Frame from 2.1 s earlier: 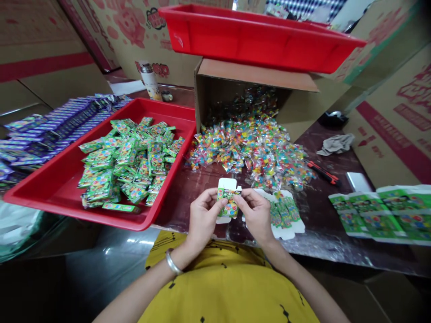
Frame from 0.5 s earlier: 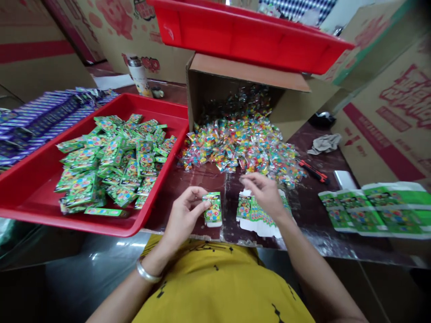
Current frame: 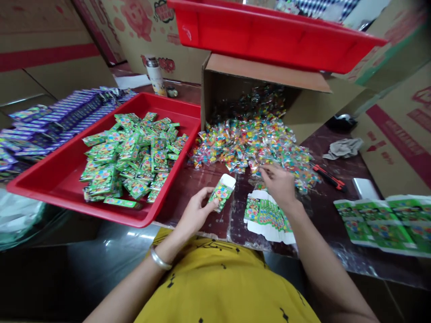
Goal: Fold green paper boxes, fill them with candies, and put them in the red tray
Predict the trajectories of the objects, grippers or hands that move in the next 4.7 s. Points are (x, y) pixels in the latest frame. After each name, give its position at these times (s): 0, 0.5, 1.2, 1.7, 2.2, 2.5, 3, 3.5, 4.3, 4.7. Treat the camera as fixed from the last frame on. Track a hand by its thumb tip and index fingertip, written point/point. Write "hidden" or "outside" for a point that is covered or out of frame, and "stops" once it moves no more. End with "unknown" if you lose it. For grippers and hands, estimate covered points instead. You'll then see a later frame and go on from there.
small green paper box: (222, 193) (225, 193) (227, 201) (227, 204) (227, 206) (223, 208) (154, 195) (69, 178) stops
clear packet of colorful candies: (257, 168) (228, 182) hidden hidden hidden hidden hidden hidden hidden hidden
left hand: (220, 200)/(221, 194) (223, 204)/(223, 196) (226, 205)/(223, 191) (223, 208)/(217, 187) (222, 211)/(222, 187) (220, 210)/(222, 191) (74, 170)/(51, 145) (252, 226)/(248, 199) (231, 220)/(235, 206) (225, 219)/(229, 207)
right hand: (260, 170)/(258, 169) (235, 179)/(234, 182) (227, 192)/(227, 195) (224, 187)/(228, 188) (225, 193)/(230, 195) (224, 198)/(225, 201) (260, 181)/(258, 174) (258, 202)/(258, 190) (234, 214)/(240, 193) (230, 189)/(231, 184)

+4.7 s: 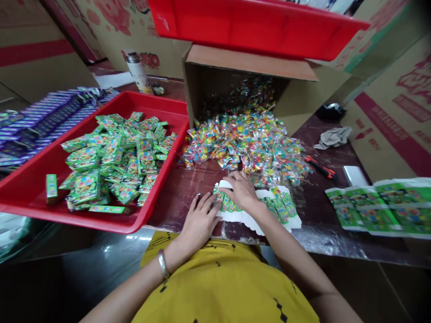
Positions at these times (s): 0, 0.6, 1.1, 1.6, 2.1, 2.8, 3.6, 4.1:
small green paper box: (221, 199) (210, 209) (208, 210) (211, 196) (210, 204) (206, 209) (191, 204) (197, 195)
left hand: (219, 216)/(223, 204) (210, 210)/(215, 202) (215, 210)/(222, 204) (207, 198)/(194, 178) (208, 206)/(208, 193) (206, 206)/(196, 192) (188, 199)/(176, 195) (200, 203)/(200, 193)
right hand: (223, 186)/(224, 180) (222, 186)/(218, 180) (218, 204)/(225, 196) (218, 192)/(219, 178) (216, 193)/(213, 194) (207, 189)/(213, 191) (230, 168)/(230, 165) (229, 155)/(226, 157)

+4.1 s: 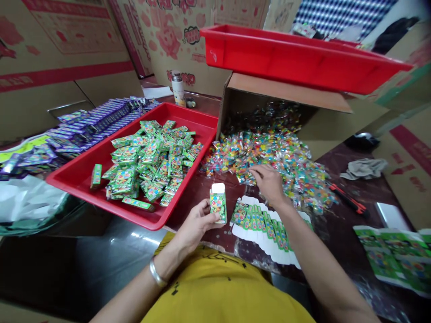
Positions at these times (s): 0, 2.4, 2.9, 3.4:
red tray of green boxes: (143, 163) (143, 163) (143, 163) (137, 169)

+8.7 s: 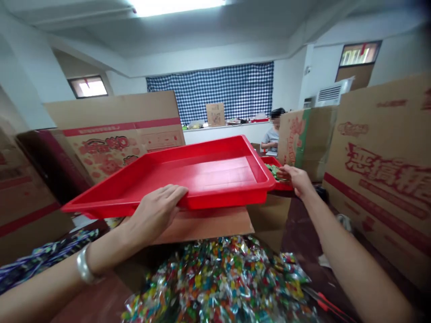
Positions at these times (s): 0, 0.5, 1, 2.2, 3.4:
red plastic tray: (185, 179) hidden hidden outside hidden

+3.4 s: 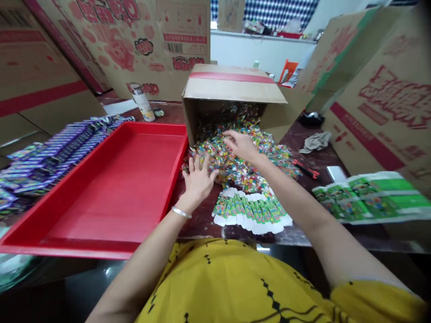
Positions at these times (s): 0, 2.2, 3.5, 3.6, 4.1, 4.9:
left hand: (218, 172)/(209, 157) (205, 217)/(213, 207) (209, 215)/(207, 210) (207, 216)/(197, 201) (209, 226)/(210, 215) (205, 223)/(203, 204)
right hand: (226, 140)/(223, 134) (210, 213)/(204, 196) (214, 211)/(218, 211) (213, 211)/(216, 205) (216, 215)/(215, 220) (207, 207)/(212, 212)

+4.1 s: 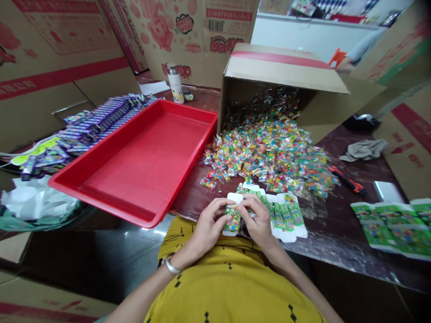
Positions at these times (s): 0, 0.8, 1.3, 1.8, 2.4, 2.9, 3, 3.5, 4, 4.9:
small green paper box: (232, 216) (228, 214) (214, 215) (219, 195) (229, 203) (229, 208) (229, 208) (229, 208) (143, 184) (143, 184)
small green paper box: hidden hidden hidden hidden hidden hidden hidden hidden (241, 198) (235, 209)
clear packet of colorful candies: hidden hidden (225, 176) (240, 185) hidden hidden hidden hidden hidden hidden
left hand: (232, 217)/(235, 206) (229, 213)/(228, 193) (212, 206)/(202, 206) (213, 202)/(212, 195) (231, 206)/(223, 186) (235, 208)/(222, 196) (234, 209)/(224, 194) (232, 211)/(232, 197) (191, 184)/(182, 160) (237, 216)/(244, 204)
right hand: (240, 208)/(239, 212) (233, 197)/(237, 203) (221, 186)/(224, 178) (246, 182)/(248, 186) (237, 200)/(235, 190) (233, 198)/(236, 197) (232, 197)/(237, 198) (234, 194)/(236, 203) (247, 196)/(248, 193) (241, 206)/(244, 205)

